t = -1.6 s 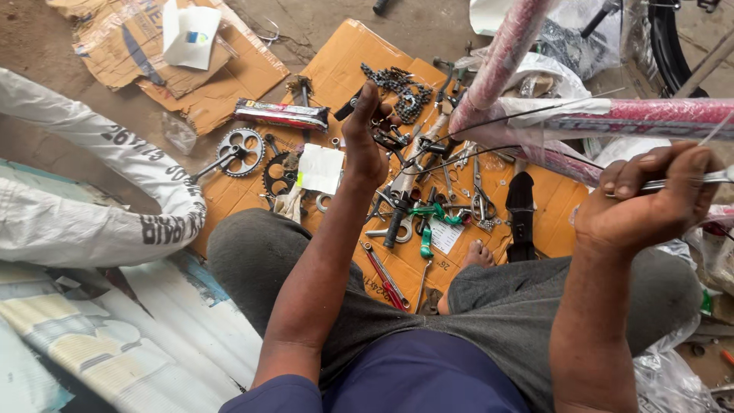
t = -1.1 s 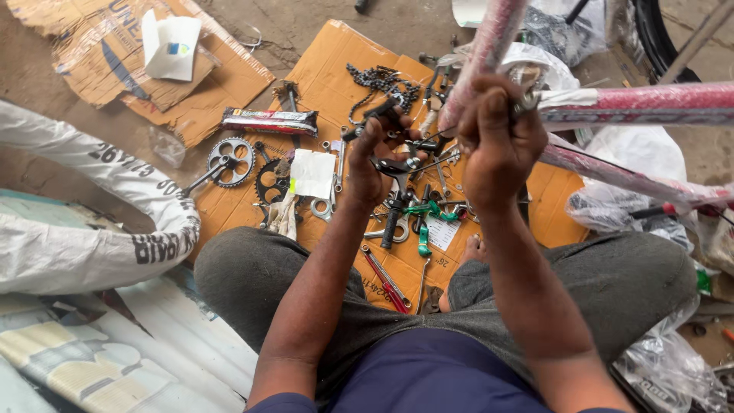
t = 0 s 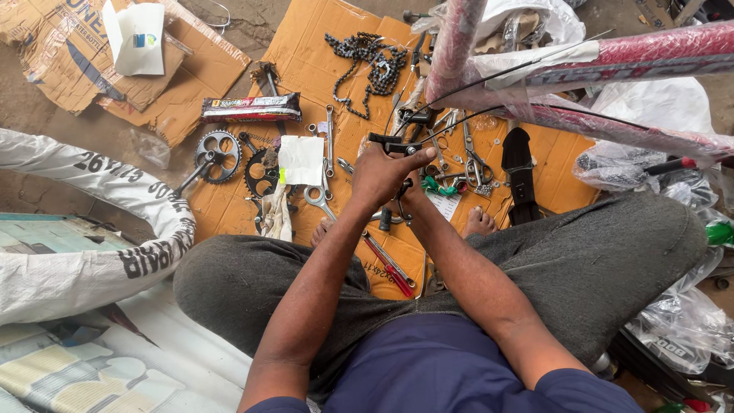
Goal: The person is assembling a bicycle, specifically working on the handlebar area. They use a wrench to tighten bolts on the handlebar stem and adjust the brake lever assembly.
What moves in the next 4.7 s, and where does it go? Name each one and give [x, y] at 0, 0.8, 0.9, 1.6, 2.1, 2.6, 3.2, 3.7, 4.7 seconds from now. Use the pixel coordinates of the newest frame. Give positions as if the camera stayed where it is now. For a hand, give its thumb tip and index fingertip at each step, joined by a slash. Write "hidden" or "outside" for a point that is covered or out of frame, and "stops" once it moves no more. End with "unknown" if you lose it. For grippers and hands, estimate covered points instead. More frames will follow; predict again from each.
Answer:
black brake caliper: [396, 149] [369, 159] [367, 156] [370, 147] [371, 148] [366, 150] [365, 149] [366, 147] [360, 119]
small silver wrench: hidden hidden hidden hidden hidden [386, 177] [386, 177] [387, 169] [433, 146]
left hand: [433, 156]/[403, 179] [397, 162]/[353, 172] [392, 159]/[350, 171] [397, 141]/[363, 169] [397, 141]/[362, 170] [394, 145]/[352, 162] [392, 148]/[350, 161] [394, 143]/[351, 159] [384, 113]/[370, 114]
right hand: [396, 146]/[380, 154] [397, 167]/[386, 175] [390, 172]/[383, 173] [373, 171]/[374, 164] [381, 167]/[377, 161] [374, 172]/[375, 163] [370, 174]/[371, 168] [373, 170]/[374, 168] [407, 144]/[405, 145]

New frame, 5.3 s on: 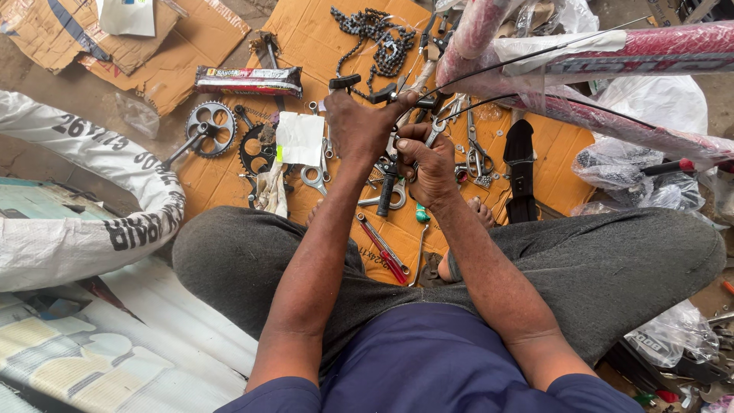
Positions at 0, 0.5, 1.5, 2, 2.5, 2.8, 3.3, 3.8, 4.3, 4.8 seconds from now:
black brake caliper: [376, 103] [387, 107] [390, 110] [383, 113] [382, 110] [376, 106] [377, 108] [387, 112] [385, 110] [393, 112]
small silver wrench: [434, 134] [433, 146] [421, 135] [412, 142] [411, 138] [441, 131] [439, 160] [432, 135] [420, 135] [427, 129]
left hand: [416, 100]/[357, 105] [423, 105]/[361, 101] [423, 112]/[361, 113] [414, 110]/[370, 129] [413, 109]/[382, 135] [404, 96]/[394, 115] [408, 110]/[386, 135] [414, 109]/[395, 134] [408, 108]/[401, 132] [398, 134]/[396, 128]
right hand: [402, 143]/[405, 135] [398, 142]/[400, 139] [397, 140]/[397, 143] [397, 141]/[394, 139] [402, 135]/[400, 135] [431, 122]/[412, 127] [427, 169]/[420, 162] [412, 140]/[407, 134] [399, 139]/[394, 138] [404, 130]/[400, 126]

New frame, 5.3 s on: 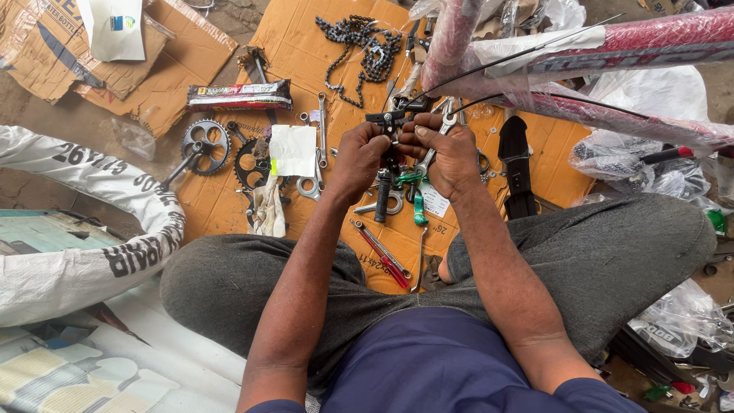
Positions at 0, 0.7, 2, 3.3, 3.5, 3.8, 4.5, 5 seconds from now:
black brake caliper: [390, 126] [394, 124] [399, 120] [392, 117] [393, 114] [390, 114] [396, 113] [397, 110]
right hand: [420, 129]/[418, 121] [418, 131]/[418, 123] [413, 131]/[412, 125] [406, 137]/[406, 124] [406, 136]/[404, 127] [407, 136]/[405, 129] [414, 137]/[410, 135] [407, 130]/[408, 132]

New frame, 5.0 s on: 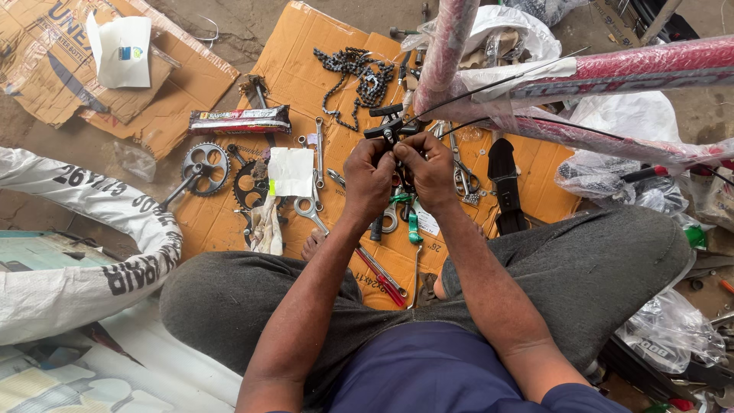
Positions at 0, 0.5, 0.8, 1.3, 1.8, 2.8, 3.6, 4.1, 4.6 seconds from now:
black brake caliper: [390, 130] [365, 140] [354, 153] [376, 134] [385, 138] [318, 118] [288, 128] [301, 124] [297, 124]
small silver wrench: hidden hidden [499, 155] [412, 136] hidden hidden hidden hidden hidden
black brake cable: [482, 88] [482, 88] [485, 88] hidden hidden [408, 156] [352, 172] [353, 168] [359, 164]
left hand: [391, 150]/[389, 149] [358, 131]/[367, 146] [325, 128]/[343, 130] [335, 122]/[363, 117] [347, 123]/[373, 90] [270, 70]/[291, 66] [230, 88]/[261, 94] [246, 82]/[271, 87] [239, 84]/[268, 89]
right hand: [400, 148]/[401, 150] [448, 117]/[449, 128] [522, 90]/[533, 88] [411, 135]/[411, 121] [403, 141]/[405, 131] [395, 151]/[387, 142] [376, 174]/[367, 167] [382, 173]/[374, 164] [385, 167]/[377, 156]

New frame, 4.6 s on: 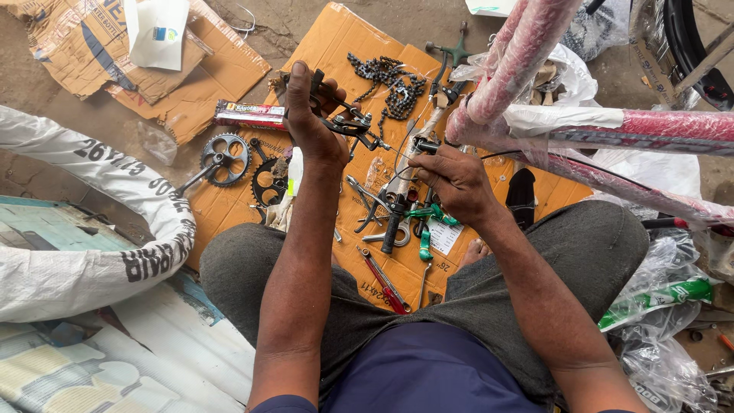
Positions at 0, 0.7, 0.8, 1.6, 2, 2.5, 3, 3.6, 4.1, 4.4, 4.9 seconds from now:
black brake caliper: [342, 118] [358, 126] [359, 125] [361, 122] [360, 124] [360, 124] [358, 120] [355, 114] [347, 117] stops
black brake cable: [405, 168] [410, 166] [410, 162] [392, 145] [391, 145] [390, 145] [390, 143] [389, 142] [410, 140] [405, 146] [402, 144]
left hand: [296, 70]/[317, 79] [329, 77]/[333, 76] [332, 76]/[336, 78] [339, 81]/[329, 74] [339, 81]/[328, 74] [339, 82]/[329, 75] [349, 83]/[327, 68] [377, 89]/[339, 73] [337, 67]/[313, 65] [324, 66]/[308, 69] [325, 64]/[306, 71]
right hand: [419, 173]/[413, 161] [414, 172]/[411, 161] [408, 171]/[409, 158] [390, 145]/[390, 141] [388, 144]/[387, 142] [386, 144]/[385, 141] [382, 144]/[385, 139] [389, 146]/[379, 126] [420, 144]/[414, 124] [404, 149]/[406, 142] [405, 148]/[407, 148]

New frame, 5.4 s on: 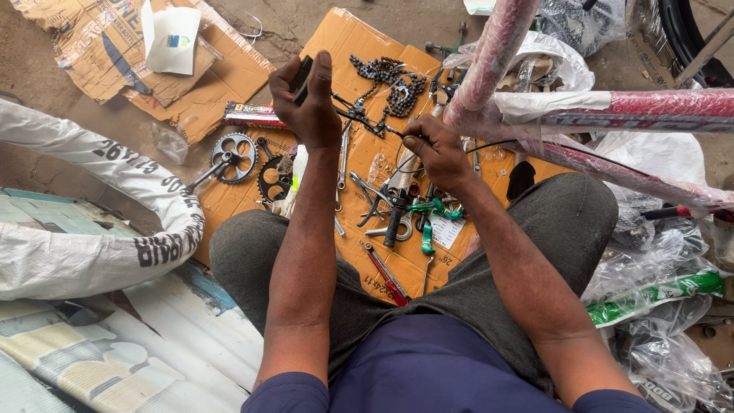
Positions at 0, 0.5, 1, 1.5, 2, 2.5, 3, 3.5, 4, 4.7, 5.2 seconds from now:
black brake caliper: [344, 110] [351, 114] [355, 105] [355, 105] [364, 116] [375, 119] [379, 115] [386, 121] [391, 119] [393, 122] [399, 125]
small silver wrench: hidden hidden hidden hidden hidden [413, 292] [413, 286] [440, 199] [416, 143] [418, 144] hidden
black brake cable: [401, 135] [406, 140] [391, 146] [386, 150] [396, 150] [396, 165] [400, 160] [395, 164] [387, 164] [389, 165] hidden
left hand: [321, 58]/[303, 62] [341, 66]/[320, 71] [371, 77]/[348, 74] [374, 79]/[351, 75] [381, 86]/[359, 82] [389, 81]/[365, 75] [393, 76]/[367, 73] [398, 83]/[376, 76] [410, 82]/[385, 75] [408, 83]/[383, 76] [424, 96]/[393, 78]
right hand: [405, 138]/[407, 140] [402, 131]/[407, 128] [389, 119]/[376, 115] [374, 118]/[378, 121] [401, 115]/[398, 119] [406, 304]/[389, 277] [397, 280]/[392, 272] [439, 201]/[427, 176] [424, 150]/[412, 129] [429, 164]/[420, 137] [426, 101]/[429, 99]

